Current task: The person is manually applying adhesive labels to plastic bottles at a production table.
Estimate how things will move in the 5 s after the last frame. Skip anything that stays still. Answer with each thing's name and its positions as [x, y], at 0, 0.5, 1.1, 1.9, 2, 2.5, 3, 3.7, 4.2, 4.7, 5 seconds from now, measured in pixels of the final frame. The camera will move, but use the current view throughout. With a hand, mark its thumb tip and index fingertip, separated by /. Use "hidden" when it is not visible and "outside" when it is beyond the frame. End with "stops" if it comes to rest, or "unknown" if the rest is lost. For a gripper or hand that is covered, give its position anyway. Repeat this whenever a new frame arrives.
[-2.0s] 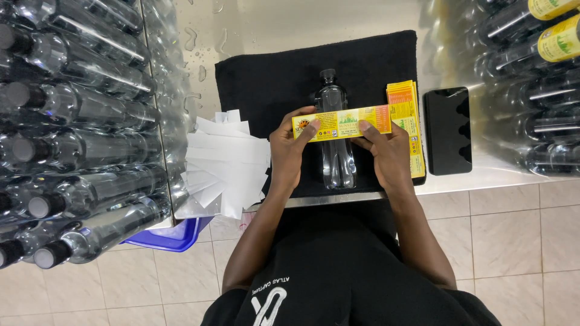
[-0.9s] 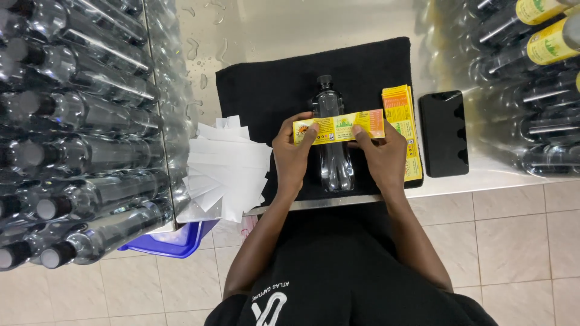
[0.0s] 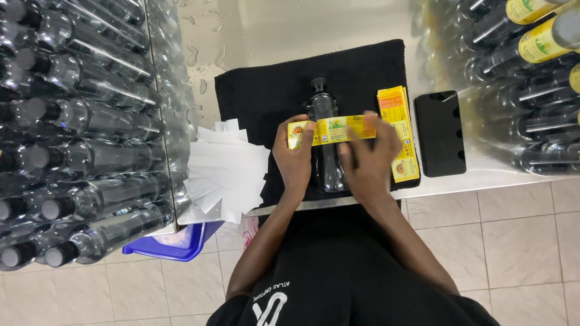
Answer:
clear plastic bottle with black cap: [327, 137] [327, 137] [327, 137] [375, 157] [385, 152] [391, 154] [364, 173] [357, 172] [351, 168] [351, 173] [342, 173]
yellow adhesive label: [332, 130] [329, 131] [328, 131] [369, 183] [377, 168] [372, 173] [357, 194] [351, 197] [364, 178] [360, 183] [351, 187]
left hand: [315, 125]/[307, 119] [307, 125]/[307, 118] [305, 125]/[305, 119] [329, 191]/[306, 114] [320, 200]/[273, 134] [366, 183]/[370, 173] [341, 188]/[366, 168] [336, 199]/[359, 143] [365, 181]/[334, 119] [379, 203]/[357, 144] [362, 172]/[350, 144]
right hand: [346, 140]/[347, 127] [332, 141]/[326, 126] [338, 158]/[364, 124] [332, 198]/[342, 177] [337, 193]/[346, 169] [344, 172]/[371, 150] [352, 163]/[378, 146] [331, 195]/[363, 161] [362, 200]/[355, 169] [348, 215]/[343, 182] [335, 219]/[337, 191]

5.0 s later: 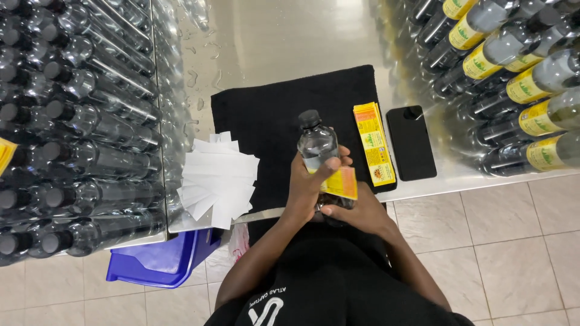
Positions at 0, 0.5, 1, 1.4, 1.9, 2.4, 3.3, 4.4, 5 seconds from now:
clear plastic bottle with black cap: [325, 169] [326, 167] [326, 161] [330, 159] [329, 158] [339, 166] [505, 101] [490, 89] [484, 77]
yellow adhesive label: [333, 180] [334, 177] [333, 170] [337, 166] [336, 164] [352, 172] [495, 108] [485, 92] [478, 80]
left hand: [340, 159]/[330, 140] [344, 163]/[336, 142] [347, 163]/[336, 138] [364, 183]/[341, 138] [364, 181]/[332, 134] [358, 162]/[332, 140] [339, 184]/[327, 158] [311, 182]/[304, 164] [290, 190]/[289, 184]
right hand: [321, 214]/[322, 190] [316, 208]/[330, 184] [320, 203]/[343, 176] [327, 194]/[354, 166] [332, 188]/[357, 166] [336, 190]/[368, 170] [461, 123]/[504, 115] [461, 109]/[487, 111] [302, 80]/[311, 61]

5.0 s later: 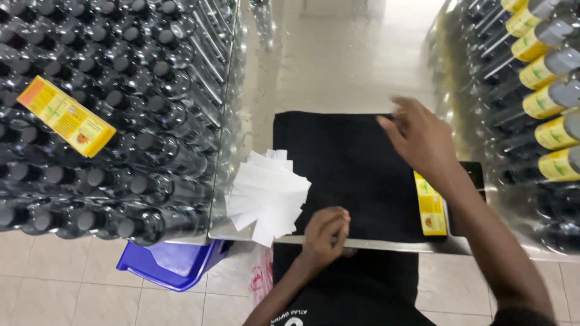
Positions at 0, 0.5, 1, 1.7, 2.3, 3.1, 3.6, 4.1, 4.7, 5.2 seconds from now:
clear plastic bottle with black cap: hidden outside [299, 22] [397, 112] [376, 174] [372, 173] [373, 176] [370, 176] stops
left hand: [348, 223]/[348, 217] [339, 225]/[340, 219] [331, 218]/[336, 210] [332, 215]/[337, 211] [364, 186]/[362, 169] [361, 188]/[360, 169] [363, 192]/[360, 174] [360, 190]/[358, 174] stops
right hand: [379, 120]/[391, 104] outside unknown

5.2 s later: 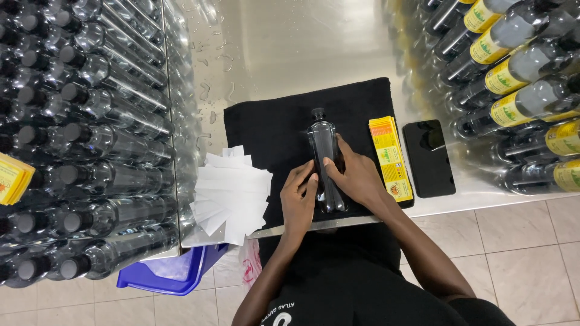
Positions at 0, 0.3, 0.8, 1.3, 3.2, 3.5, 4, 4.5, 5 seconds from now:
yellow adhesive label: [390, 158] [390, 158] [390, 158] [390, 158] [377, 191] [342, 223] [355, 216] [370, 208] [381, 223]
white label backing strip: hidden hidden hidden hidden [378, 194] [338, 229] [349, 228] [370, 213] [381, 225]
left hand: [315, 175]/[312, 160] [316, 176]/[313, 160] [317, 177]/[313, 161] [317, 177]/[310, 159] [297, 217]/[295, 198] [303, 227]/[299, 208] [325, 224]/[323, 214] [353, 206]/[352, 199] [365, 215]/[371, 206]
right hand: [325, 160]/[336, 138] [324, 160]/[336, 140] [324, 162]/[336, 142] [341, 171]/[351, 154] [402, 188]/[399, 184] [357, 221]/[357, 214] [333, 233]/[340, 217] [355, 214]/[363, 200] [386, 203]/[382, 203]

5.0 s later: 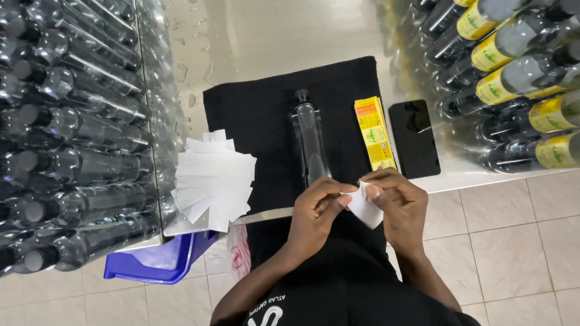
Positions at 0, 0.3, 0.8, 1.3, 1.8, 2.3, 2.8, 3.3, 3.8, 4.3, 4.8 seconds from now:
yellow adhesive label: [366, 205] [345, 198] [328, 219] [344, 201] [353, 220] [342, 199] [397, 167] [295, 187] [298, 183] [313, 176] [312, 154]
white label backing strip: [364, 206] [315, 188] [323, 229] [346, 220] [350, 212] [281, 178] [216, 171] stops
left hand: [349, 195]/[355, 187] [287, 185]/[281, 166] [325, 212]/[314, 189] [341, 245]/[338, 214] [342, 241]/[350, 214] [241, 178]/[259, 185] [172, 166]/[153, 161] [274, 181]/[296, 168] [279, 177]/[279, 164] [293, 179]/[290, 173] [288, 153]/[285, 140]
right hand: [370, 183]/[366, 184] [374, 206]/[374, 207] [344, 210]/[340, 205] [376, 212]/[375, 205] [352, 230]/[356, 226] [378, 207]/[376, 209] [433, 183]/[424, 180] [328, 228]/[316, 227] [363, 209]/[354, 177] [336, 180]/[339, 182] [330, 152]/[335, 157]

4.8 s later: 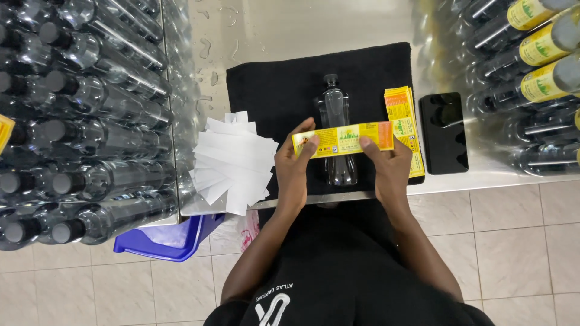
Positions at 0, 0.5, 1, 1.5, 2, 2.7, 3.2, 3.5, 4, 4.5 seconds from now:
yellow adhesive label: [343, 140] [347, 126] [350, 124] [349, 122] [349, 121] stops
left hand: [320, 138]/[314, 124] [325, 126]/[319, 110] [328, 122]/[322, 110] [331, 120]/[324, 112] [330, 119]/[324, 114] [329, 119]/[322, 113] [329, 119]/[322, 112] [329, 119]/[321, 113] [328, 119]/[320, 112] [326, 121]/[320, 118]
right hand: [361, 140]/[365, 145] [363, 121]/[366, 126] [366, 121]/[367, 123] [365, 118]/[367, 118] [366, 120]/[368, 118] [369, 119]/[369, 118] [369, 119]/[369, 118] [369, 120]/[369, 119] [369, 119]/[369, 119] [361, 120]/[363, 122]

